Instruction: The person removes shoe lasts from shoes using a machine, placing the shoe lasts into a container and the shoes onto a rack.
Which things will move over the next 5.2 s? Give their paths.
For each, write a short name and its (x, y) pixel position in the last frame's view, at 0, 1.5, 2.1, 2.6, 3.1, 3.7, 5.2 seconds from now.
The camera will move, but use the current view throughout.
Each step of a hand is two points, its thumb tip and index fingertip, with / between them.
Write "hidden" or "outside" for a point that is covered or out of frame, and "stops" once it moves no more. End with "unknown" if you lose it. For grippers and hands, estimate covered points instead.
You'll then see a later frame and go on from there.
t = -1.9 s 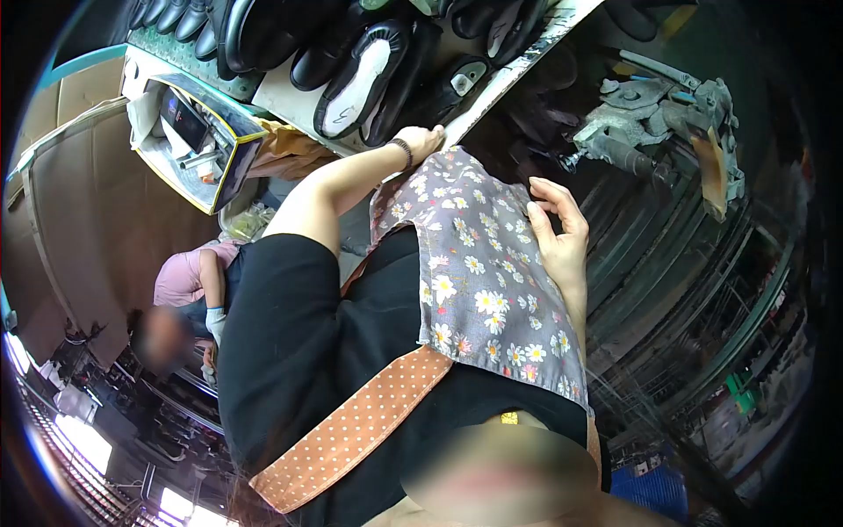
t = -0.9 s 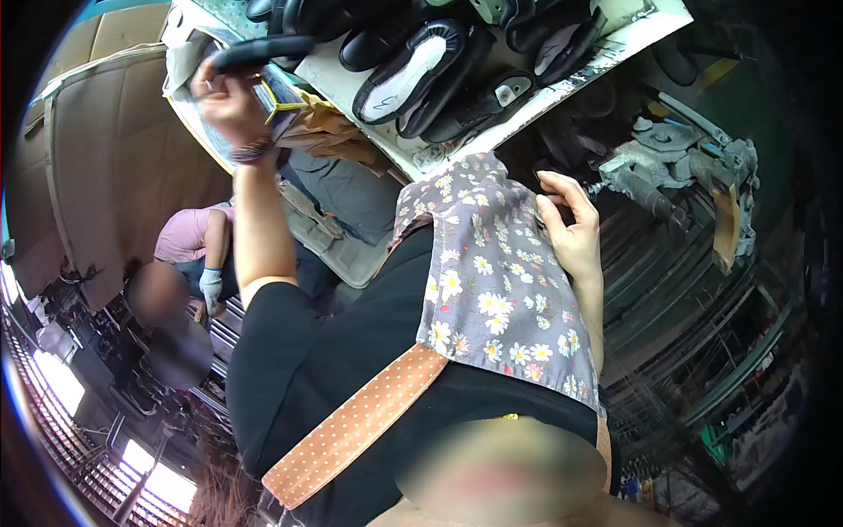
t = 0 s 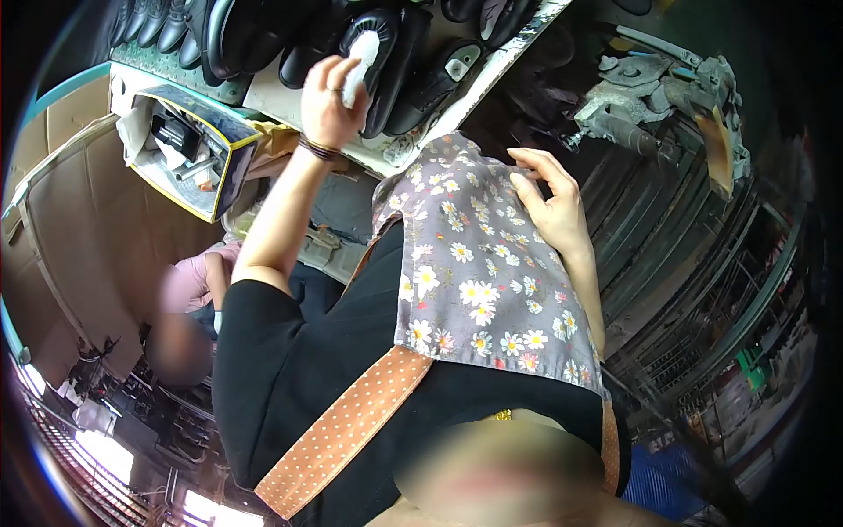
black shoe marked 3: (365, 62) (588, 177) (587, 197) (582, 184) (584, 204) (571, 238) (736, 249)
green shoe last: hidden hidden hidden hidden hidden (649, 173) (439, 232)
left hand: (358, 85)/(356, 58) (639, 164)/(638, 132) (645, 181)/(639, 160) (642, 174)/(635, 130) (616, 199)/(630, 147) (550, 219)/(538, 274) (429, 227)/(454, 191)
right hand: (519, 178)/(517, 154) (605, 208)/(594, 163) (613, 221)/(592, 198) (608, 208)/(588, 186) (592, 234)/(596, 209) (570, 294)/(618, 255) (721, 236)/(739, 252)

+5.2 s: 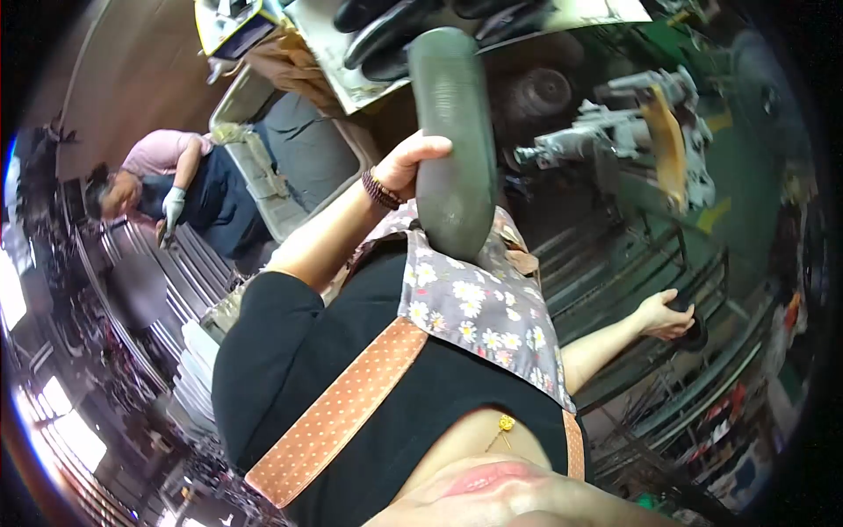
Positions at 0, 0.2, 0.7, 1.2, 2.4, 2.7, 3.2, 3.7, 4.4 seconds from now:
black shoe marked 3: (685, 320) (696, 334) stops
black shoe marked 2: hidden hidden hidden outside (595, 193) (589, 185) (587, 189) (565, 223) (637, 337)
green shoe last: (452, 142) (374, 171) (331, 159) (305, 153) stops
green shoe last: hidden hidden hidden outside hidden hidden hidden (654, 218) (654, 218)
left hand: (440, 140)/(467, 134) (354, 146)/(372, 145) (319, 50)/(296, 28) outside (645, 179)/(640, 167) (634, 167)/(632, 170) (629, 173)/(641, 156) (586, 167)/(587, 189) (560, 264)/(565, 267)
right hand: (678, 289)/(694, 306) (675, 276)/(691, 288) (648, 191)/(663, 200) (606, 214)/(615, 219) (626, 196)/(621, 179) (620, 183)/(613, 170) (616, 197)/(605, 180) (556, 241)/(596, 238) (589, 326)/(582, 344)

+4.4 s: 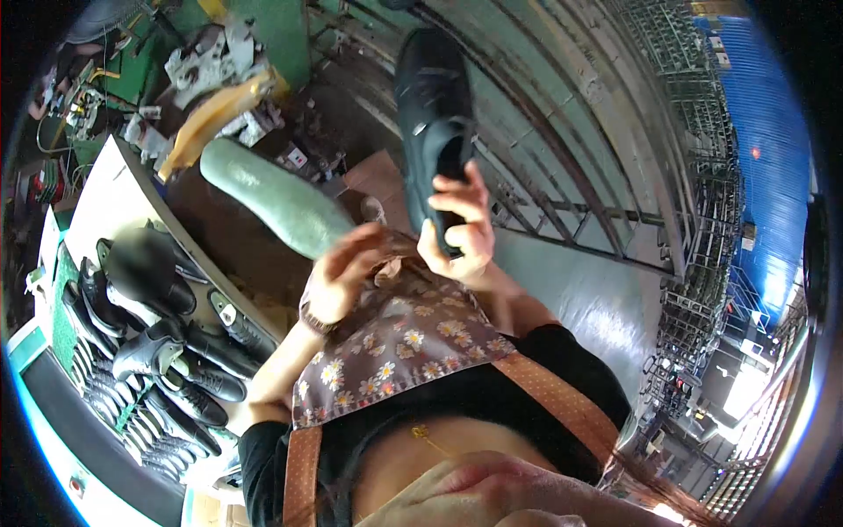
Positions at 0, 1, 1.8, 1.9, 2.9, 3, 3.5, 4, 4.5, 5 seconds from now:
black shoe marked 2: (436, 132) hidden hidden hidden (661, 77) stops
black shoe marked 5: (182, 422) (182, 422) (182, 422) (182, 422) (193, 434) (176, 425) (265, 326) (266, 303) (267, 290) (323, 287)
green shoe last: (277, 200) (277, 396) hidden hidden hidden hidden hidden hidden hidden hidden
green shoe last: hidden hidden hidden hidden (145, 418) (119, 411) hidden hidden hidden (237, 202)
left hand: (370, 255)/(374, 231) (269, 394)/(263, 364) (262, 416)/(258, 421) (239, 398)/(239, 405) (241, 463)/(231, 443) (237, 467)/(219, 434) (238, 301)/(209, 252) (219, 264)/(230, 239) (233, 263)/(201, 231) (265, 296)/(307, 256)

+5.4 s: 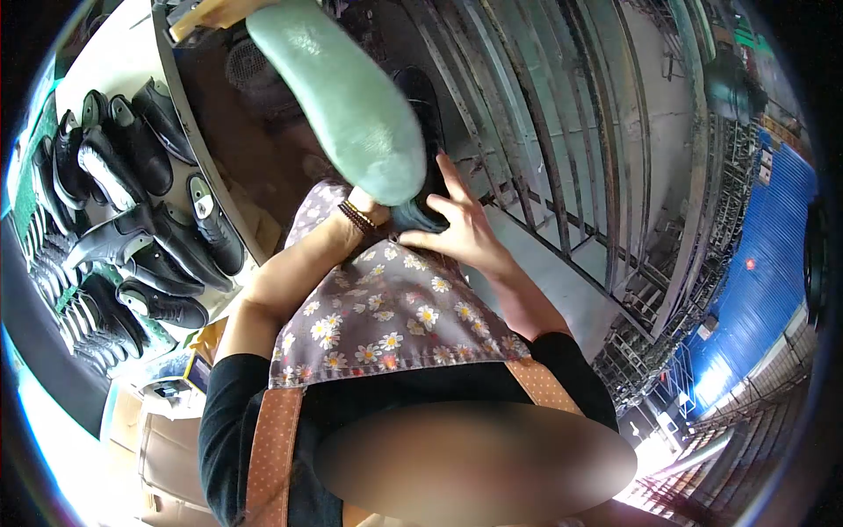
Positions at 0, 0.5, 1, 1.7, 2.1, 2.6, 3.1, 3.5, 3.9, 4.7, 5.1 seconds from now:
black shoe marked 5: (419, 152) (513, 56) (505, 15) (536, 20) (522, 15) stops
black shoe marked 3: (162, 306) (162, 306) (162, 306) (162, 306) (164, 312) (170, 304) (376, 101) (418, 80) (436, 94) (389, 95) (395, 104)
green shoe last: (340, 103) (255, 144) (269, 221) (322, 305) hidden hidden hidden hidden hidden hidden hidden
green shoe last: hidden hidden hidden hidden (135, 285) (136, 306) hidden hidden hidden hidden hidden
left hand: (385, 150)/(408, 144) (214, 139)/(265, 110) (268, 238)/(274, 193) (321, 300)/(323, 295) (199, 303)/(180, 330) (160, 304)/(160, 297) (270, 184)/(172, 59) (411, 13)/(383, 1) (379, 31)/(381, 28) (351, 25)/(343, 22) (369, 57)/(317, 27)
right hand: (411, 237)/(427, 202) (476, 84)/(490, 80) (476, 24)/(490, 25) (495, 36)/(505, 27) (462, 62)/(466, 55) (448, 105)/(448, 100) (412, 131)/(323, 94) (421, 59)/(393, 57) (439, 60)/(396, 63) (385, 78)/(357, 89) (397, 102)/(375, 87)

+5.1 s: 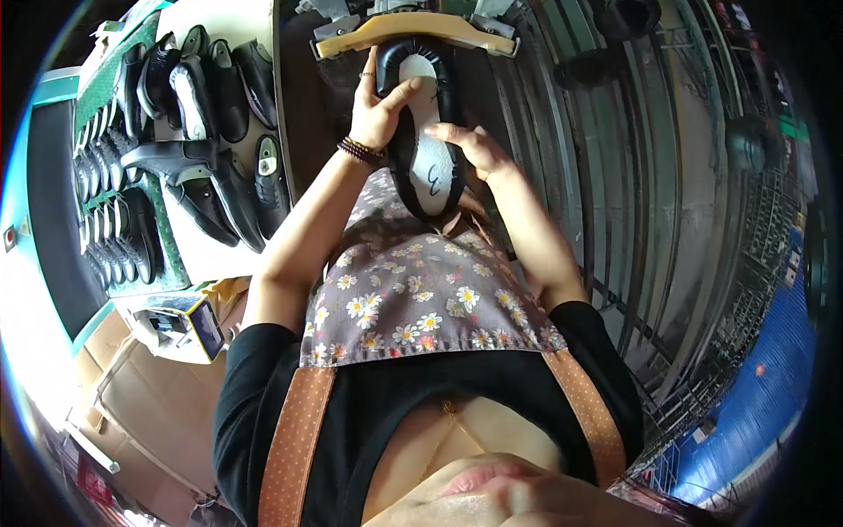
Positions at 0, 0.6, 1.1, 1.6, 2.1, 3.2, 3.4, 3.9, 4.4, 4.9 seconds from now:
black shoe marked 3: (421, 129) (461, 188) (615, 86) (654, 84) hidden (663, 76) stops
black shoe marked 1: (203, 211) (203, 211) (203, 211) (203, 211) (203, 211) (208, 177) (334, 106) (411, 105) (412, 110) (423, 122)
green shoe last: hidden (412, 102) (345, 115) (346, 228) hidden (285, 291) hidden hidden hidden hidden
green shoe last: hidden hidden hidden hidden hidden (170, 168) hidden hidden hidden (414, 16)
left hand: (417, 84)/(384, 48) (454, 177)/(469, 173) (339, 98)/(358, 101) (333, 236)/(345, 206) (291, 294)/(294, 290) (204, 228)/(211, 191) (243, 139)/(258, 65) (400, 50)/(412, 49) (402, 58)/(400, 53) (414, 83)/(391, 56)
right hand: (434, 130)/(425, 113) (446, 247)/(467, 234) (570, 104)/(590, 110) (625, 71)/(648, 73) (529, 15)/(544, 4) (354, 108)/(348, 88) (348, 151)/(343, 95) (407, 97)/(410, 69) (421, 103)/(410, 93) (433, 124)/(434, 92)

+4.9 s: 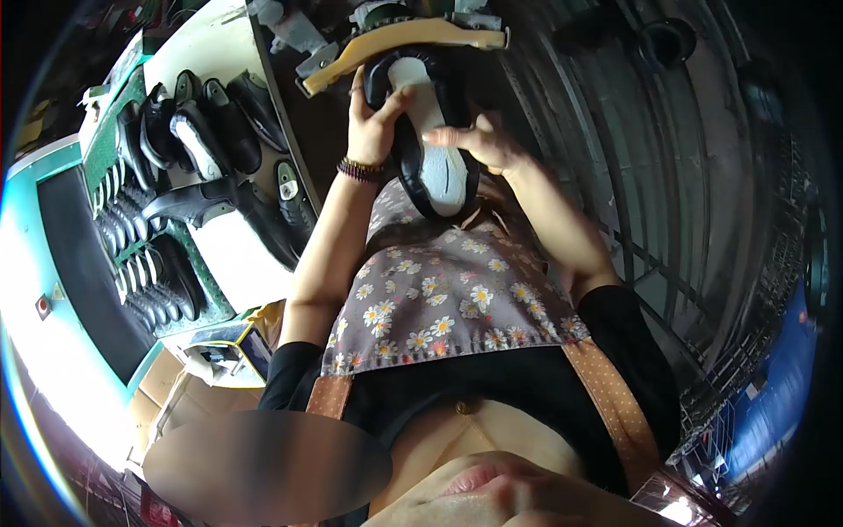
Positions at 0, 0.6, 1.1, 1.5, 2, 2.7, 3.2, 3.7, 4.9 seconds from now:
black shoe marked 1: (424, 136) (498, 161) hidden hidden hidden hidden hidden hidden hidden
black shoe marked 5: (270, 224) (270, 224) (270, 224) (270, 224) (270, 224) (270, 224) (270, 224) (257, 208) (319, 159)
green shoe last: (389, 18) (389, 18) (347, 104) (323, 107) (301, 196) (272, 370) (309, 349) hidden hidden
left hand: (406, 93)/(376, 66) (472, 169)/(492, 168) (302, 92)/(358, 82) (301, 113)/(330, 97) (297, 219)/(292, 184) (272, 367)/(264, 381) (298, 330)/(290, 341) (265, 226)/(249, 231) (272, 152)/(259, 81)
right hand: (434, 138)/(430, 97) (474, 215)/(500, 222) unknown

